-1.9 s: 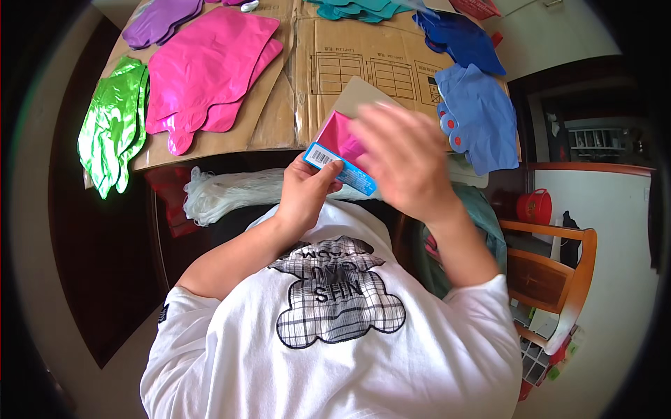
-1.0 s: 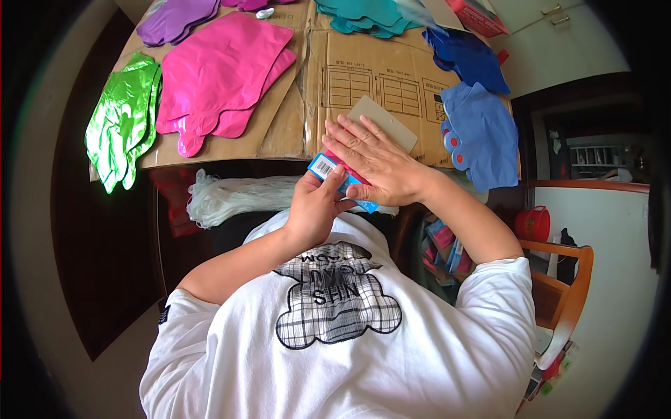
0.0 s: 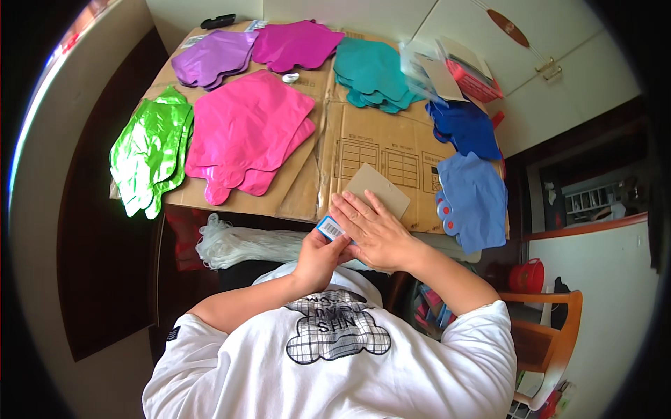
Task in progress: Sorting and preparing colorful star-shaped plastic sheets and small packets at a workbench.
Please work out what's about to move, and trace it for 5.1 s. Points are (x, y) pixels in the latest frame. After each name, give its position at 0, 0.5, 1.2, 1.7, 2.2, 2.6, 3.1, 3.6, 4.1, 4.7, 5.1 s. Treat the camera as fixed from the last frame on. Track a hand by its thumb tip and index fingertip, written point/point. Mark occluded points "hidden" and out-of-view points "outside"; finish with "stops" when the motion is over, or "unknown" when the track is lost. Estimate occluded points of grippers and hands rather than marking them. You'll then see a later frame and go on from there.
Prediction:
cardboard backing card with folded pink foil balloon: (364, 205) (363, 212) (348, 218) (344, 215) (340, 222) (339, 224) (339, 223) (341, 223) (340, 222) (347, 211) (346, 211)
small white ribbon coil: (290, 78) (290, 78) (301, 74) (370, 203) hidden hidden hidden hidden hidden hidden hidden
left hand: (347, 233)/(350, 223) (349, 237)/(352, 224) (331, 243)/(334, 227) (327, 238)/(333, 228) (325, 243)/(334, 232) (327, 243)/(335, 233) (329, 243)/(333, 230) (330, 238)/(334, 231) (330, 238)/(334, 230) (324, 239)/(330, 231) (323, 237)/(325, 227)
right hand: (349, 249)/(334, 207) (350, 249)/(333, 204) (310, 72)/(306, 73) (380, 197)/(376, 195) (354, 222)/(344, 222) (359, 234)/(342, 234) (345, 230)/(343, 230) (344, 225)/(345, 226) (348, 220)/(346, 185) (324, 254)/(311, 204) (323, 254)/(310, 202)

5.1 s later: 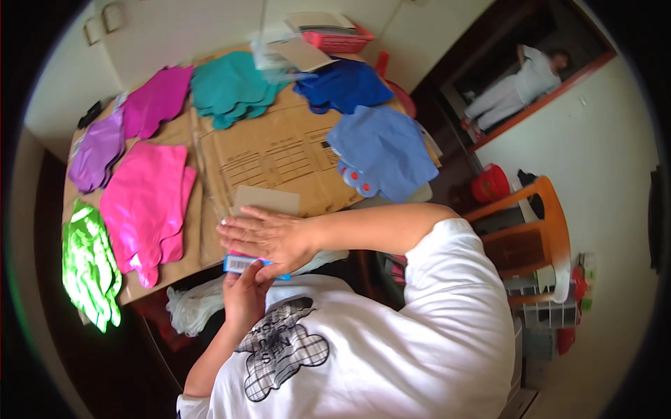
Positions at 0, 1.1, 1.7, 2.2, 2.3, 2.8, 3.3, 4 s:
cardboard backing card with folded pink foil balloon: (262, 228) (252, 232) (245, 236) (245, 238) (244, 237) (244, 239) (229, 262) (260, 247)
clear plastic sleeve: hidden hidden (273, 61) (275, 67) (276, 63) (266, 60) (253, 163) (244, 167)
left hand: (254, 262)/(252, 252) (251, 263)/(246, 256) (244, 268)/(240, 260) (243, 270)/(241, 261) (244, 269)/(240, 263) (241, 272)/(239, 262) (227, 297)/(225, 284) (263, 281)/(261, 271)
right hand: (262, 278)/(226, 239) (300, 95)/(312, 93) (284, 82)/(287, 81) (287, 78)/(296, 79) (287, 77)/(294, 81) (282, 74)/(285, 76) (272, 208)/(276, 199) (274, 274)/(276, 263)

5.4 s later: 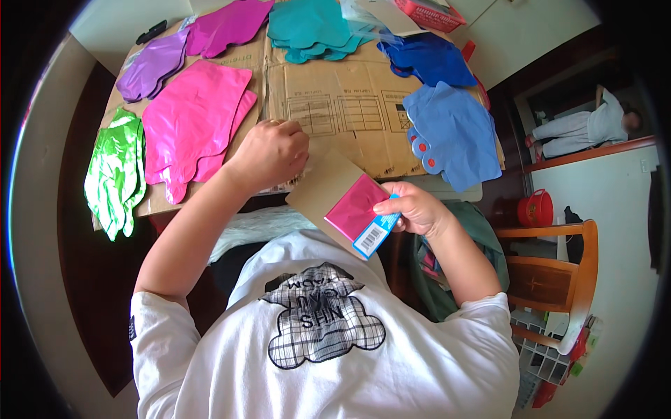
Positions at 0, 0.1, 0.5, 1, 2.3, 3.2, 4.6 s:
cardboard backing card with folded pink foil balloon: (344, 205) (343, 207) (341, 195) (334, 205) (333, 191) (322, 182) (321, 188)
left hand: (302, 153)/(295, 151) (299, 159)/(291, 156) (298, 155)/(292, 153) (298, 155)/(293, 154) (299, 161)/(294, 156) (295, 161)/(292, 155) (299, 170)/(298, 165)
right hand: (376, 207)/(371, 204) (374, 208)/(369, 206) (373, 199)/(367, 196) (365, 210)/(362, 206) (349, 207)/(348, 199) (337, 198)/(338, 196) (335, 205)/(335, 204)

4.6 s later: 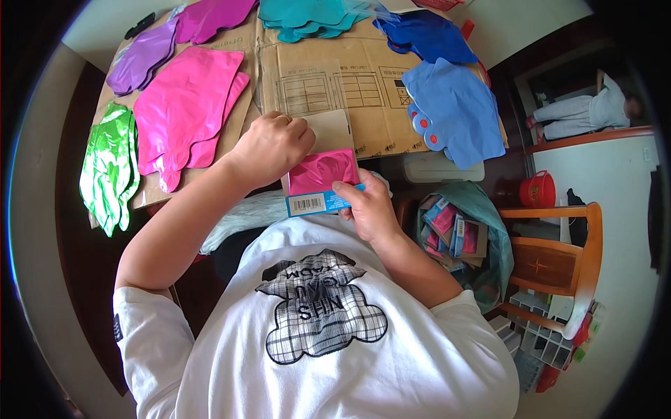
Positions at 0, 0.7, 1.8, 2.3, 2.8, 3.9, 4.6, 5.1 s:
cardboard backing card with folded pink foil balloon: (320, 166) (318, 167) (322, 161) (316, 166) (307, 180) (293, 182) (297, 182) (300, 178)
clear plastic sleeve: (307, 96) (305, 97) (308, 92) (302, 98) (292, 116) (278, 130) (275, 136) (282, 130)
left hand: (296, 148)/(295, 142) (286, 156)/(284, 152) (321, 153)/(325, 142) (312, 165)/(324, 149) (294, 182)/(311, 162) (277, 175)/(285, 178) (256, 189)/(254, 172) (262, 181)/(262, 171)
right hand: (335, 182)/(335, 182) (331, 188)/(330, 183) (334, 178)/(333, 173) (330, 183)/(336, 173) (320, 197)/(324, 190) (313, 197)/(315, 191) (319, 196)/(320, 189) (317, 193)/(320, 187)

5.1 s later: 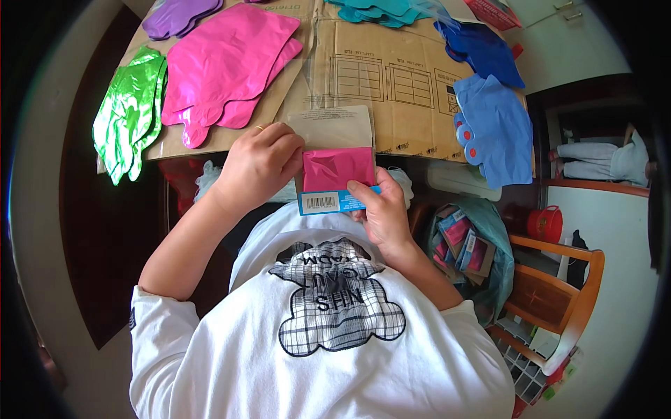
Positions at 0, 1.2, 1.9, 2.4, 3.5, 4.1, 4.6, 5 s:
cardboard backing card with folded pink foil balloon: (334, 160) (343, 151) (334, 147) (333, 134) (334, 134) (330, 122) (329, 112) (327, 110)
left hand: (296, 155)/(299, 145) (318, 175)/(334, 162) (320, 168)/(325, 156) (291, 152)/(323, 148) (337, 171)/(347, 165) (329, 170)/(340, 161) (320, 162)/(332, 154) (311, 162)/(324, 151)
right hand: (350, 180)/(353, 174) (360, 173)/(361, 169) (360, 177)/(402, 155) (358, 183)/(351, 166) (353, 186)/(347, 164) (350, 176)/(335, 151) (347, 165)/(330, 141) (347, 164)/(330, 139)

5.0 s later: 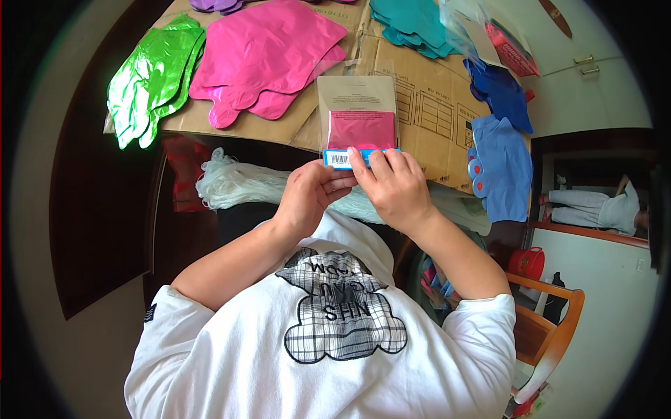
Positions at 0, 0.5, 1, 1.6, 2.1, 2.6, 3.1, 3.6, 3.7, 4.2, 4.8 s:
cardboard backing card with folded pink foil balloon: (359, 122) (357, 126) (358, 124) (359, 127) (363, 143) (373, 139) (371, 135) (374, 130) (375, 130) (375, 129) (371, 135)
clear plastic sleeve: (358, 109) (354, 114) (357, 114) (359, 117) (365, 134) (374, 131) (371, 127) (375, 122) (376, 122) (376, 122) (371, 127)
left hand: (332, 168)/(347, 160) (335, 165)/(347, 162) (335, 161)/(344, 159) (337, 166)/(340, 162) (330, 179)/(335, 173) (342, 195)/(326, 200) (350, 173)/(365, 159) (379, 177)/(391, 164) (380, 173)/(390, 163) (380, 177)/(388, 167) (352, 175)/(371, 158)
right hand: (368, 177)/(357, 150) (371, 180)/(360, 154) (366, 177)/(357, 150) (382, 166)/(390, 155) (386, 187)/(397, 167) (389, 183)/(380, 179) (391, 178)/(378, 176) (394, 176)/(378, 180) (395, 175)/(377, 180) (391, 175)/(377, 180) (402, 170)/(379, 181)

